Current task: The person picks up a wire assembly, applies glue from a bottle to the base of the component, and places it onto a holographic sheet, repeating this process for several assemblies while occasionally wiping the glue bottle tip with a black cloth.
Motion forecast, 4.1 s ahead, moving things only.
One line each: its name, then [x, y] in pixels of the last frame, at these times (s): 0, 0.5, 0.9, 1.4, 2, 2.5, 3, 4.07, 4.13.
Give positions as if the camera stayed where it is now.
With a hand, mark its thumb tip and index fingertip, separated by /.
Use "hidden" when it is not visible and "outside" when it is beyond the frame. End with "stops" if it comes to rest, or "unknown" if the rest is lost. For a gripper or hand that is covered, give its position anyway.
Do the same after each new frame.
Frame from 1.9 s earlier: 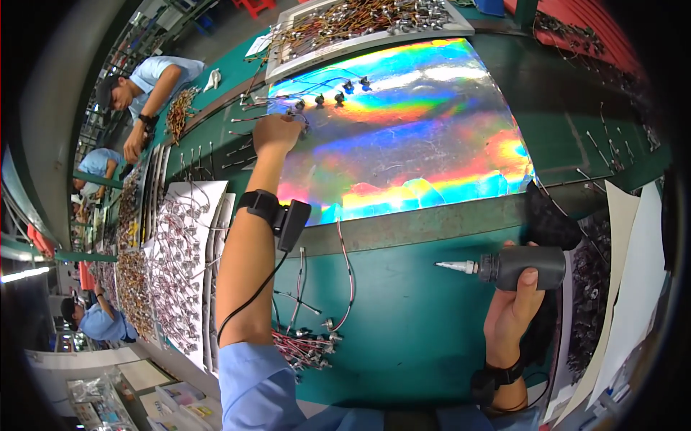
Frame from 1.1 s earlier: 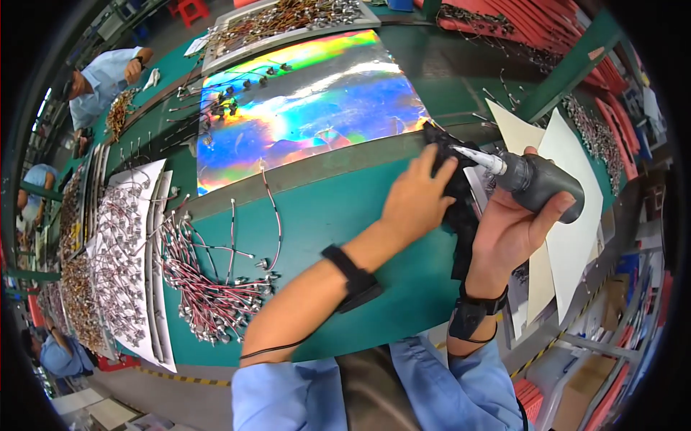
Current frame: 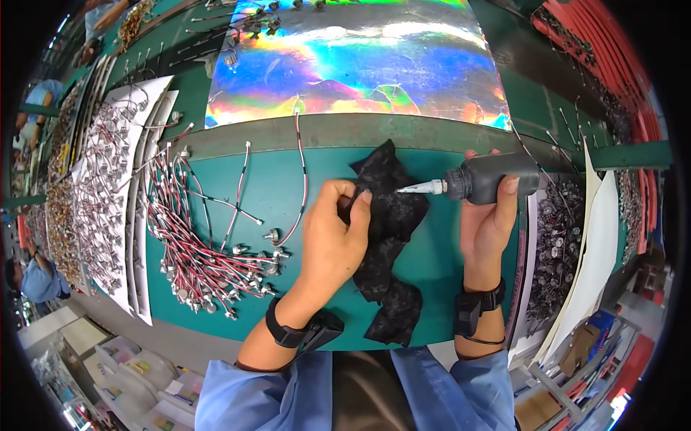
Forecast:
dark glue bottle: [501, 182] [469, 176] [464, 179] [461, 178] [481, 173] [498, 173] [490, 172] [496, 197] [494, 207]
black cloth: [387, 237] [389, 235] [394, 251] [395, 250] [386, 238] [383, 226] stops
red and white wire assembly: [303, 178] [303, 178] [303, 178] [303, 178] [303, 178] [303, 178] [317, 184] [290, 190] [292, 197]
left hand: [367, 200]/[356, 197] [362, 196]/[364, 191] [385, 216]/[382, 221] [383, 215]/[374, 224] [379, 200]/[371, 187] [258, 235]/[257, 225] [277, 231]/[278, 223] [345, 222]/[345, 210] [349, 227]/[349, 211]

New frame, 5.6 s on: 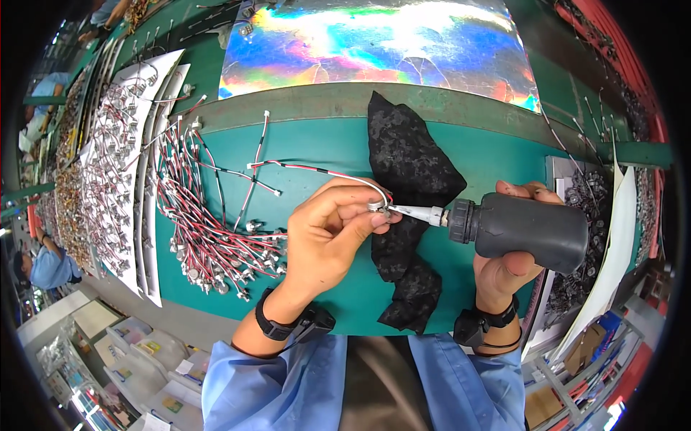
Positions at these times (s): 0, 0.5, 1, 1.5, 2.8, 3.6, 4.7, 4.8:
dark glue bottle: [520, 230] [521, 234] [518, 232] [522, 233] [545, 177] stops
red and white wire assembly: [322, 170] [322, 168] [323, 167] [323, 165] outside hidden hidden hidden
red and white wire assembly: hidden hidden hidden hidden hidden hidden [211, 213] [140, 192]
left hand: [376, 216]/[379, 196] [377, 216]/[378, 196] [376, 213]/[378, 195] [373, 215]/[379, 197] [213, 7]/[208, 8] [195, 96]/[196, 92] [194, 193]/[199, 176] [127, 190]/[137, 162]
right hand: [512, 285]/[538, 181] [503, 305]/[542, 192] [502, 289]/[535, 184] [508, 285]/[538, 183] [560, 183]/[556, 157] [568, 177]/[558, 151] stops

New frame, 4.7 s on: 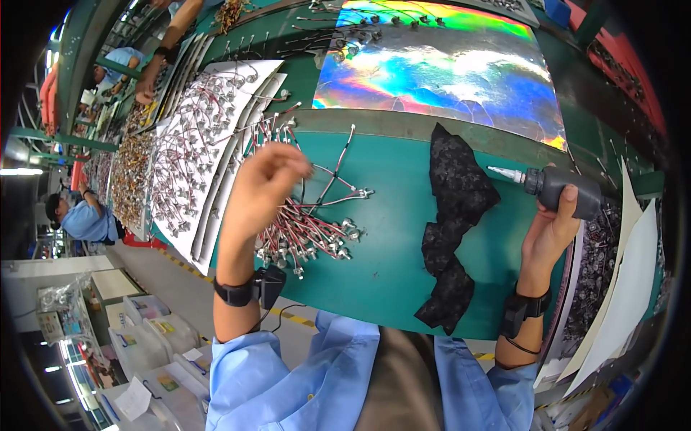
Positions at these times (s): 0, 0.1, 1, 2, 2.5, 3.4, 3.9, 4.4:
dark glue bottle: [561, 192] [563, 193] [536, 218] [528, 226] [529, 226] [532, 226] [554, 194] [556, 190]
red and white wire assembly: [303, 185] [261, 146] [415, 158] [409, 158] [409, 158] [413, 158] [414, 149] outside
left hand: [296, 166]/[300, 156] [254, 140]/[263, 125] [429, 214]/[430, 200] [429, 216]/[428, 202] [427, 217]/[430, 201] [426, 216]/[429, 203] [417, 211]/[418, 196] outside
right hand: [575, 187]/[569, 173] [578, 189]/[570, 175] [541, 238]/[546, 187] [513, 264]/[540, 198] unknown

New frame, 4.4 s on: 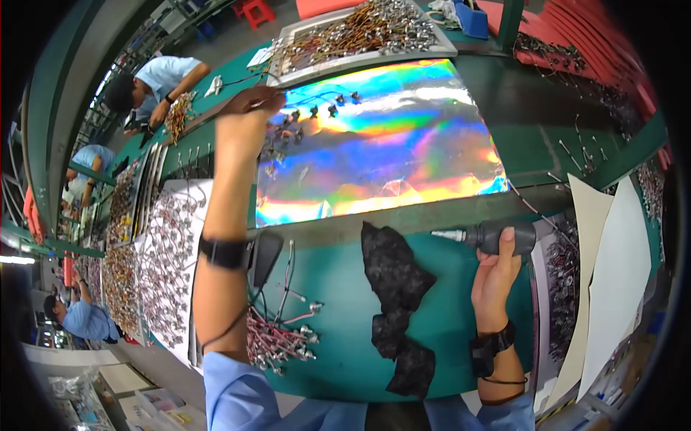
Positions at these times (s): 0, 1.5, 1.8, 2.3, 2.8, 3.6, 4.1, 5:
dark glue bottle: [499, 237] [484, 247] [486, 245] [486, 245] [459, 289] [456, 303] [447, 307] [453, 305]
red and white wire assembly: [294, 319] [299, 316] [275, 297] [327, 247] [369, 254] [335, 252] [339, 246] [341, 250]
left hand: [279, 99]/[277, 95] [321, 315]/[312, 304] [283, 300]/[279, 291] [302, 277]/[301, 266] [365, 302]/[363, 290] [366, 309]/[363, 296] stops
right hand: [512, 235]/[502, 227] [499, 239]/[485, 228] [504, 236]/[490, 224] [506, 238]/[491, 223] [464, 309]/[468, 251] [452, 337]/[472, 262] [439, 348]/[463, 268] [443, 341]/[470, 265]

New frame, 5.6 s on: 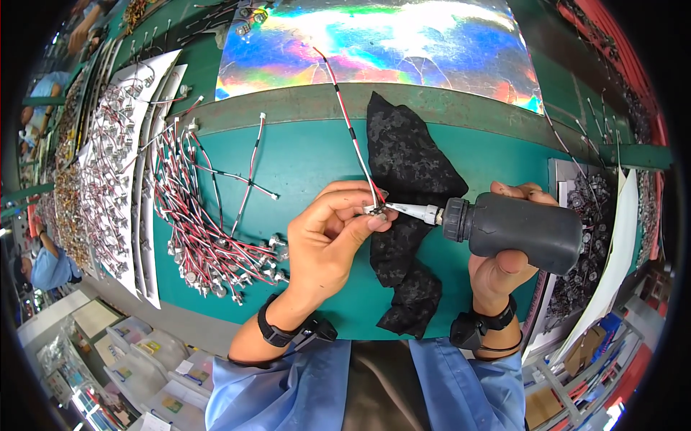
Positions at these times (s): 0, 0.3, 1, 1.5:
dark glue bottle: [516, 230] [516, 228] [533, 164] [539, 170]
red and white wire assembly: [349, 125] [351, 127] outside outside
left hand: [375, 220]/[375, 199] [375, 220]/[377, 198] outside outside
right hand: [509, 294]/[533, 187] [511, 271]/[530, 180] [554, 167]/[536, 150] [562, 177]/[539, 155]

